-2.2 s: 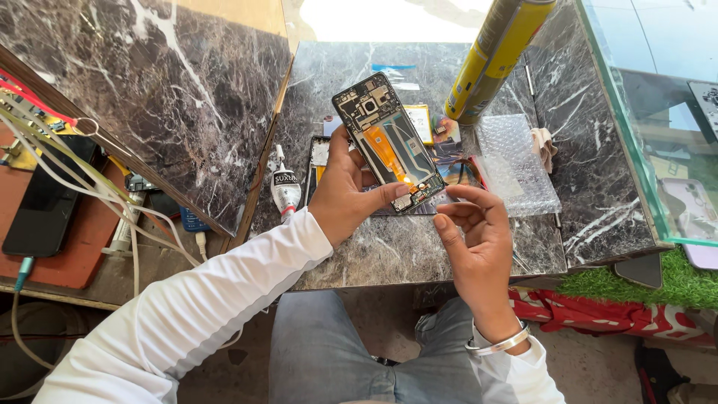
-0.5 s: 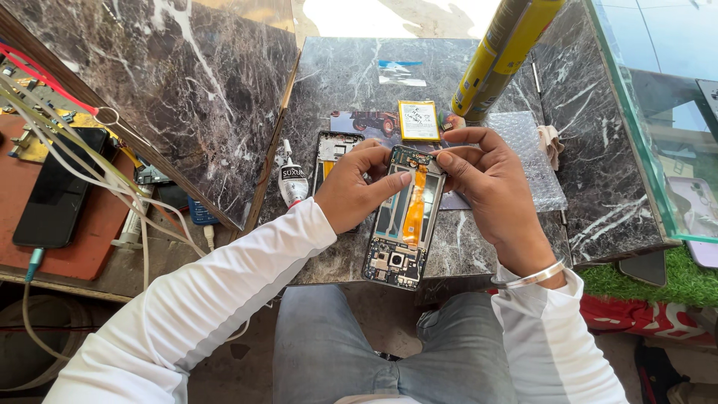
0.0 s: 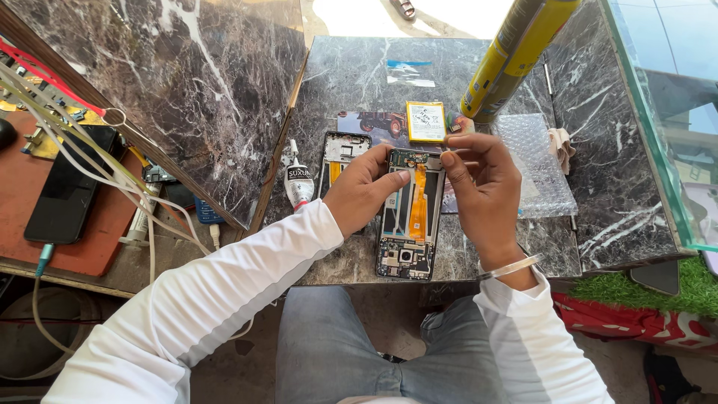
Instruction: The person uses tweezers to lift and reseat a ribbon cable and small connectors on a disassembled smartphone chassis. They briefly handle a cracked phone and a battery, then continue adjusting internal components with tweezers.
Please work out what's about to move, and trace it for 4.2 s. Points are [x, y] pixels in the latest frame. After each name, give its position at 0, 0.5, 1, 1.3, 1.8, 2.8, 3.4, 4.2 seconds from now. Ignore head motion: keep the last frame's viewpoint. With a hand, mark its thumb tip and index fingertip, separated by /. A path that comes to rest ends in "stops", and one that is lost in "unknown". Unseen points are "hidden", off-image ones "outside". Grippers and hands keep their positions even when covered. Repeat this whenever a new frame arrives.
disassembled smartphone chassis with orange ribbon cable: [409, 214] [420, 208] [423, 210] [425, 208] [415, 205] [417, 211] [436, 177] [431, 177]
metal tweezers: hidden hidden hidden hidden [507, 227] [537, 126] [513, 78] [498, 86]
left hand: [406, 174]/[416, 158] [413, 168]/[420, 153] [416, 171]/[417, 156] [416, 170]/[417, 155] [405, 164]/[405, 144] [408, 173]/[405, 144] [428, 142]/[424, 117] [427, 144]/[426, 122]
right hand: [443, 156]/[452, 144] [435, 166]/[440, 154] [429, 169]/[435, 161] [431, 164]/[439, 157] [559, 159]/[562, 155] [522, 140]/[508, 130] [477, 101]/[479, 90] [470, 106]/[473, 94]

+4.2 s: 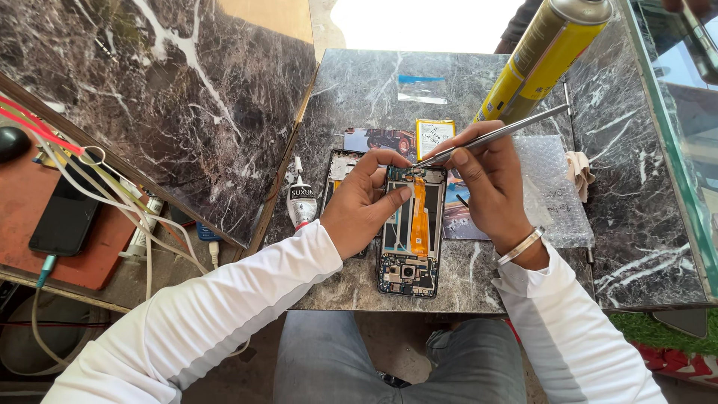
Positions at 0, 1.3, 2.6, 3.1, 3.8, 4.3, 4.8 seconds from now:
disassembled smartphone chassis with orange ribbon cable: [412, 231] [413, 227] [413, 223] [409, 224] [414, 218] stops
metal tweezers: [489, 136] [494, 150] [502, 133] [495, 134] [498, 126] stops
right hand: [458, 154]/[462, 139] [455, 161]/[462, 150] [461, 146]/[471, 134] [459, 145]/[467, 136] [465, 138]/[470, 129] stops

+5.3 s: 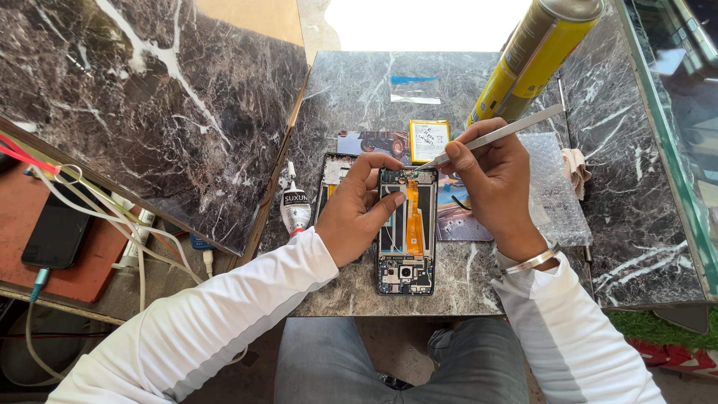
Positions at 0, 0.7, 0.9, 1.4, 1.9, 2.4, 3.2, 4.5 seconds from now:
disassembled smartphone chassis with orange ribbon cable: [406, 231] [407, 230] [407, 231] [409, 234] [408, 229] [418, 233] [406, 273] [379, 313]
metal tweezers: [488, 137] [483, 135] [484, 135] [486, 139] [499, 134] [517, 134] outside hidden
left hand: [401, 198]/[398, 169] [400, 197]/[399, 170] [400, 198]/[400, 170] [404, 201]/[401, 173] [401, 197]/[399, 167] [415, 203]/[411, 168] [401, 245]/[397, 199] [374, 284]/[370, 233]
right hand: [452, 146]/[461, 140] [451, 144]/[456, 140] [453, 142]/[458, 139] [455, 145]/[462, 142] [460, 144]/[470, 139] [482, 144]/[489, 132] [585, 338]/[604, 331] outside

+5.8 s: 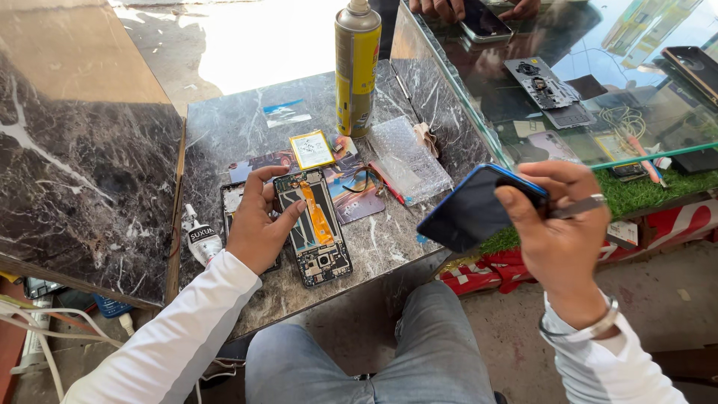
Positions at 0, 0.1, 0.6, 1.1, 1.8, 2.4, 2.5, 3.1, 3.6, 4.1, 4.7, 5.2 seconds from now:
disassembled smartphone chassis with orange ribbon cable: [312, 227] [312, 226] [309, 226] [312, 222] [316, 218] [318, 217] [318, 217] [316, 216] [316, 216] [315, 217] [313, 215] [313, 209]
metal tweezers: [578, 208] [540, 205] [473, 211] [479, 204] [467, 198] [473, 206] [474, 206] [469, 203] [474, 199] [490, 199] [596, 120] [679, 58]
blue phone with cracked screen: [480, 209] [469, 202] [441, 201] [446, 195] [428, 209] [437, 216] [439, 216] [435, 216] [439, 216] [457, 221] [668, 103] [636, 93]
left hand: [301, 206]/[286, 172] [300, 204]/[284, 171] [298, 203]/[282, 170] [302, 200]/[286, 167] [305, 197]/[290, 165] [308, 197]/[292, 164] [308, 197]/[293, 164] [307, 195]/[292, 164] [307, 196]/[292, 165] [305, 196]/[290, 164] [304, 194]/[289, 163] [304, 189]/[289, 156]
right hand: [504, 194]/[528, 173] [484, 188]/[507, 166] [429, 204]/[437, 187] [441, 192]/[433, 169] [464, 196]/[413, 181] [478, 204]/[420, 184] [479, 203]/[419, 185] [474, 198]/[419, 182] [475, 199]/[429, 183] [503, 198]/[449, 178] [667, 69]/[643, 61] [607, 73]/[631, 84]

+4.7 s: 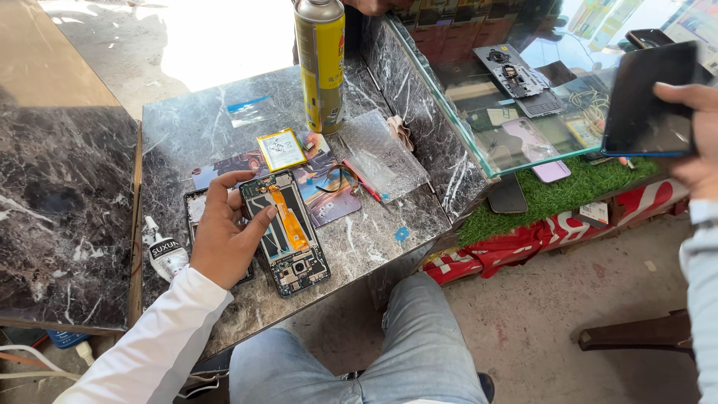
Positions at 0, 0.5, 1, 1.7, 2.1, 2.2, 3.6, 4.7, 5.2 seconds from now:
disassembled smartphone chassis with orange ribbon cable: [284, 233] [284, 227] [295, 216] [301, 182] [327, 166] [330, 166] [310, 161] stops
metal tweezers: [579, 121] [658, 52] [648, 195] [328, 95] [351, 95] [366, 77] [341, 88] stops
blue phone with cracked screen: [651, 101] [616, 89] [615, 73] hidden hidden hidden hidden hidden hidden
left hand: [272, 212]/[253, 178] [272, 206]/[253, 170] [282, 196]/[264, 163] [288, 163]/[273, 135] [314, 146]/[305, 122] [318, 145]/[310, 121] [296, 145]/[290, 128] stops
right hand: [650, 65]/[624, 56] [586, 68]/[610, 79] [619, 184]/[566, 183] [302, 95]/[298, 91] [329, 99]/[321, 89] [338, 91]/[330, 86] [321, 105]/[317, 99] stops

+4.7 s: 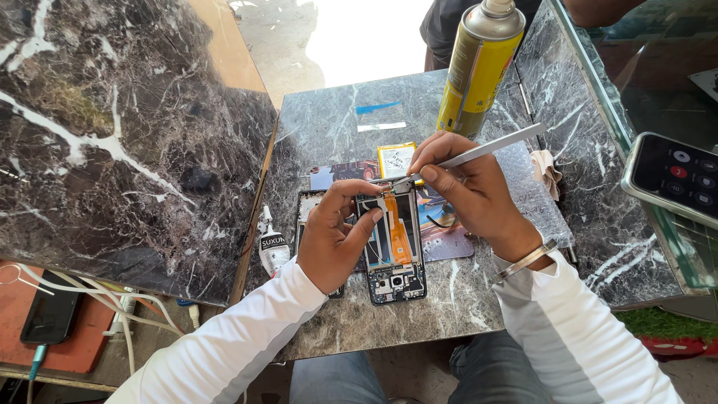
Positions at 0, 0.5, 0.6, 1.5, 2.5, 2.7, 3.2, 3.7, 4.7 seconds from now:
metal tweezers: [466, 156] [465, 154] [466, 155] [463, 168] [467, 177] [465, 180] [466, 182] [465, 180] [461, 185]
right hand: [421, 172]/[418, 169] [423, 171]/[419, 168] [423, 171]/[420, 166] [417, 179]/[416, 173] [420, 190]/[418, 182] [419, 191]/[416, 184] [421, 193]/[416, 186] [421, 190]/[417, 182] [416, 197]/[415, 187]

